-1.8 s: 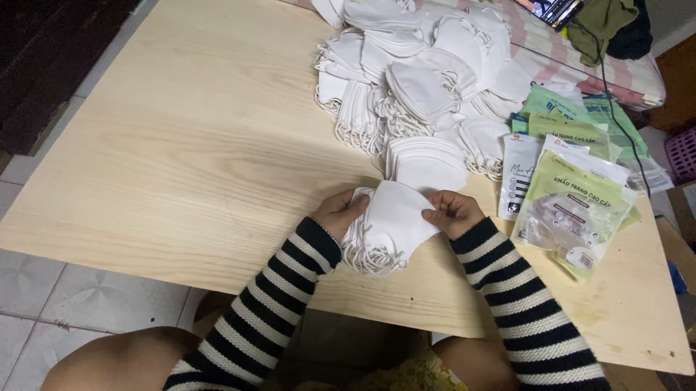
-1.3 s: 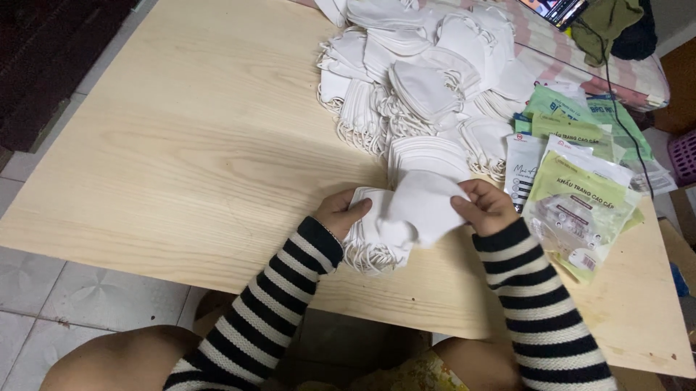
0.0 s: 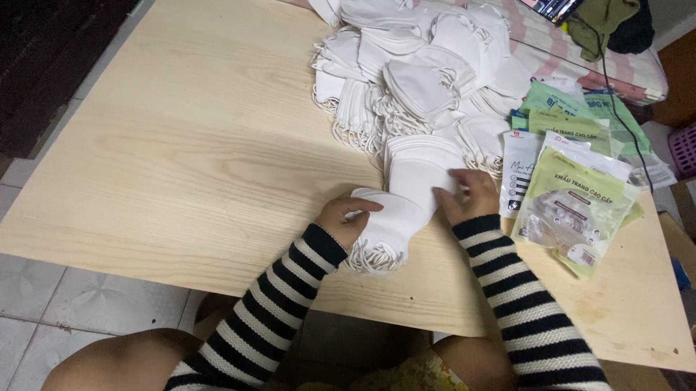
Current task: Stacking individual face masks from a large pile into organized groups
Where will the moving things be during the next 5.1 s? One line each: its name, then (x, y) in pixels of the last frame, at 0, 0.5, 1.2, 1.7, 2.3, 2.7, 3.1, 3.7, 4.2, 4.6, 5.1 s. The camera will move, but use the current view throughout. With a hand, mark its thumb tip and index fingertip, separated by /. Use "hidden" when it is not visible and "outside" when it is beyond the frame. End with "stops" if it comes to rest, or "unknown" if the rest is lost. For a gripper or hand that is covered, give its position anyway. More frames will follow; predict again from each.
stack of white face masks: (384, 229) (382, 228) (374, 230) (375, 232) (374, 234) (383, 230) (382, 228) (382, 224) (372, 228) stops
white face mask: (422, 182) (434, 170) (384, 226) (387, 228) (392, 225) (385, 222) (386, 220) (384, 216) hidden hidden hidden
white face mask: hidden hidden (424, 169) (424, 169) (424, 169) (424, 169) (424, 169) (456, 167) (403, 215) (413, 204) (395, 217)
left hand: (365, 210)/(380, 202) (364, 209)/(378, 206) (368, 196)/(370, 197) (361, 191)/(363, 206) (359, 190)/(360, 215) (369, 200)/(367, 190) (369, 198)/(370, 186) (361, 191)/(363, 185) (354, 190)/(363, 192) (356, 194)/(362, 196) (355, 188)/(366, 198)
right hand: (440, 191)/(452, 173) (458, 181)/(478, 174) (406, 220)/(414, 196) (410, 215)/(415, 200) (420, 212)/(423, 200) (430, 183)/(446, 157) (442, 183)/(458, 161) (496, 172)/(508, 161) (429, 207)/(430, 200) (440, 190)/(442, 181) (424, 198)/(429, 191)

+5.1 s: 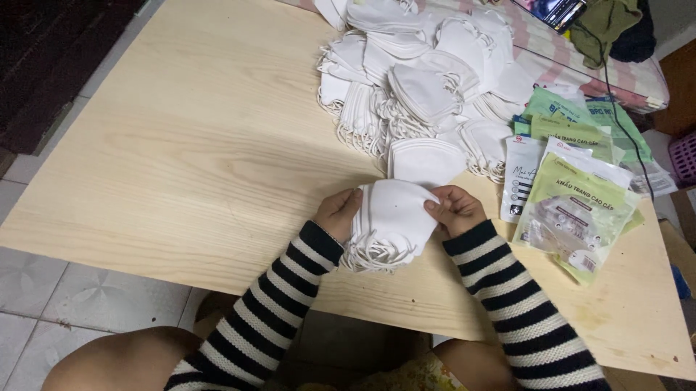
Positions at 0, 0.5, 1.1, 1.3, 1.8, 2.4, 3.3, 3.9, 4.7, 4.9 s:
stack of white face masks: (373, 232) (372, 230) (381, 233) (386, 231) (387, 230) (387, 229) (382, 236) (389, 236) stops
white face mask: (398, 219) (419, 206) (390, 223) (392, 222) (392, 221) (390, 220) hidden hidden hidden hidden
white face mask: (426, 163) (426, 163) (426, 163) (426, 163) (420, 173) (443, 187) (389, 225) (393, 226) hidden hidden
white face mask: hidden hidden hidden hidden hidden hidden (428, 171) (425, 177) (395, 228) (398, 224)
left hand: (359, 190)/(369, 200) (360, 195)/(364, 195) (370, 200)/(371, 198) (371, 199)/(372, 197) (369, 200)/(367, 189) (366, 198)/(370, 202) (370, 199)/(374, 206) (371, 209)/(363, 173) (373, 202)/(364, 226) (375, 204)/(374, 211)
right hand: (427, 201)/(432, 194) (448, 189)/(452, 185) (420, 198)/(424, 193) (440, 173)/(451, 162) (442, 178)/(454, 170) (479, 176)/(483, 174) (429, 197)/(431, 196) (447, 180)/(460, 171) (422, 207)/(426, 207) (436, 176)/(456, 153)

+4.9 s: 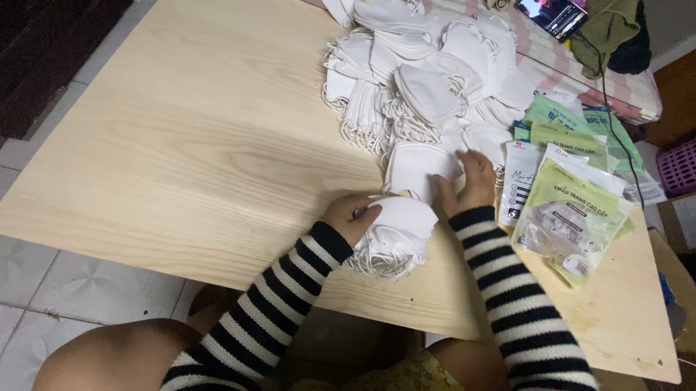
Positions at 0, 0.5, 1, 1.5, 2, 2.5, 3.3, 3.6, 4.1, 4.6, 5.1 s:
stack of white face masks: (394, 237) (389, 233) (381, 236) (382, 237) (383, 239) (382, 232) (388, 246) (380, 236) (427, 186) (435, 180) (435, 180)
small bunch of white face masks: (418, 172) (446, 166) (423, 204) (408, 209) (410, 211) (439, 190) (383, 193) (343, 162) (371, 195) (375, 209) (382, 209)
white face mask: hidden hidden hidden hidden hidden hidden hidden hidden hidden (427, 189) (458, 176)
left hand: (379, 201)/(377, 208) (367, 194)/(371, 191) (357, 189)/(365, 188) (361, 189)/(368, 198) (366, 181)/(379, 191) (367, 190)/(371, 192) (357, 173)/(357, 166) (313, 152)/(318, 147) (340, 171)/(341, 167) (358, 187)/(361, 176) (355, 190)/(363, 178)
right hand: (438, 176)/(460, 154) (463, 168)/(477, 158) (445, 191)/(453, 181) (436, 194)/(441, 190) (436, 192)/(443, 178) (471, 178)/(473, 171) (439, 183)/(441, 179) (380, 233)/(398, 196) (431, 188)/(443, 151) (435, 186)/(442, 173) (486, 171)/(494, 168)

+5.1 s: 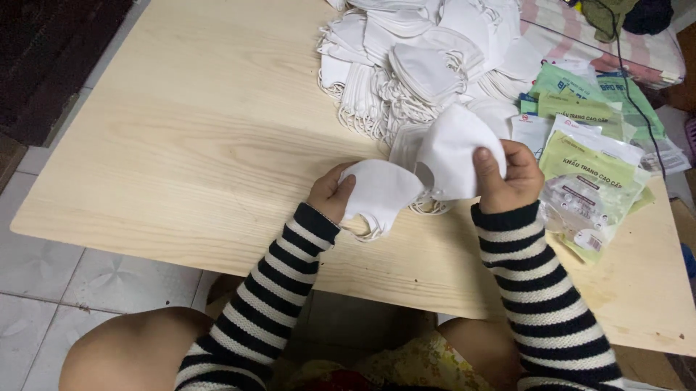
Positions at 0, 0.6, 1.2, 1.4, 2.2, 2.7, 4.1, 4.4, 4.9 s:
small bunch of white face masks: (381, 193) (365, 191) (381, 209) (382, 211) (377, 210) stops
white face mask: (457, 154) (393, 216) (386, 210) (387, 212) hidden hidden hidden hidden hidden
white face mask: hidden (437, 162) (437, 162) (437, 162) (396, 208) (399, 208) hidden hidden hidden
white face mask: hidden hidden hidden hidden (446, 163) (446, 163) (391, 213) stops
left hand: (352, 175)/(360, 163) (356, 176)/(364, 165) (365, 180)/(372, 174) (368, 182)/(375, 177) (356, 176)/(365, 173) (366, 184)/(369, 176) stops
right hand: (485, 147)/(494, 144) (402, 200)/(407, 196) (434, 166)/(445, 145) (440, 173)/(458, 142) (404, 192)/(411, 183) (437, 176)/(453, 149) (391, 199)/(398, 188) (399, 184)/(405, 178) (445, 173)/(455, 155)

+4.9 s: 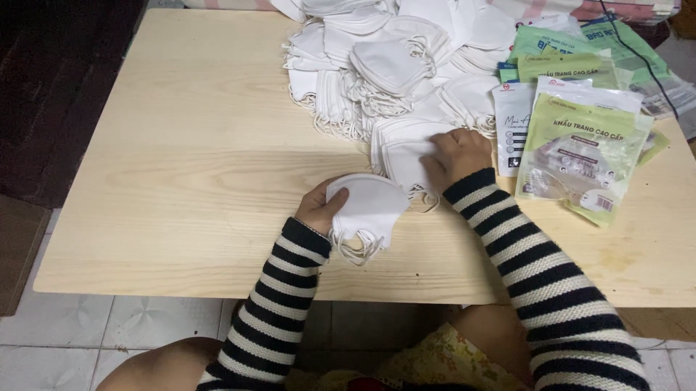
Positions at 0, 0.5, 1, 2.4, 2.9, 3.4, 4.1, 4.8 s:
white face mask: (413, 159) (426, 153) (375, 206) hidden hidden hidden hidden hidden
white face mask: hidden hidden (422, 147) (388, 199) (379, 204) (379, 212) (379, 207) (374, 203)
left hand: (347, 187)/(350, 177) (347, 186)/(350, 176) (347, 185)/(353, 177) (346, 186)/(347, 176) (349, 187)/(352, 177) (342, 183)/(350, 177) (354, 203)/(366, 195) (351, 189)/(360, 186)
right hand: (427, 159)/(433, 139) (453, 129)/(453, 125) (385, 186)/(388, 176) (398, 180)/(401, 162) (391, 181)/(396, 172) (385, 190)/(386, 181) (423, 156)/(435, 119) (455, 126)/(467, 112)

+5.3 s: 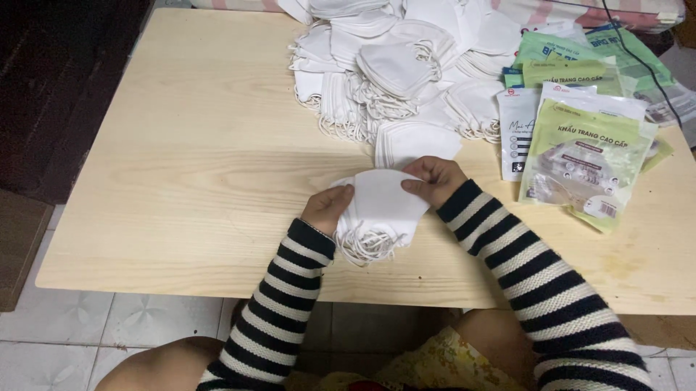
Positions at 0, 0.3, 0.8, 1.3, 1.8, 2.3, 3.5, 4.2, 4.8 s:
white face mask: (388, 203) (397, 183) (384, 208) (380, 198) (376, 194) hidden hidden hidden hidden
white face mask: (422, 146) (422, 146) (422, 146) (422, 146) (420, 145) (394, 193) (380, 200) stops
white face mask: hidden hidden hidden hidden hidden (417, 142) (417, 142) (415, 151) (439, 130)
left hand: (356, 186)/(360, 190) (354, 186)/(357, 189) (358, 195)/(358, 196) (356, 189)/(356, 183) (346, 185)/(349, 179) (339, 180)/(349, 176) (339, 184)/(349, 184) (347, 184)/(352, 180) (348, 183)/(352, 180)
right hand: (402, 184)/(404, 171) (418, 160)/(423, 151) (397, 187)/(397, 179) (430, 163)/(448, 124) (450, 132)/(459, 128) (412, 172)/(416, 158) (395, 179)/(396, 171) (439, 147)/(450, 137) (477, 116)/(485, 102)

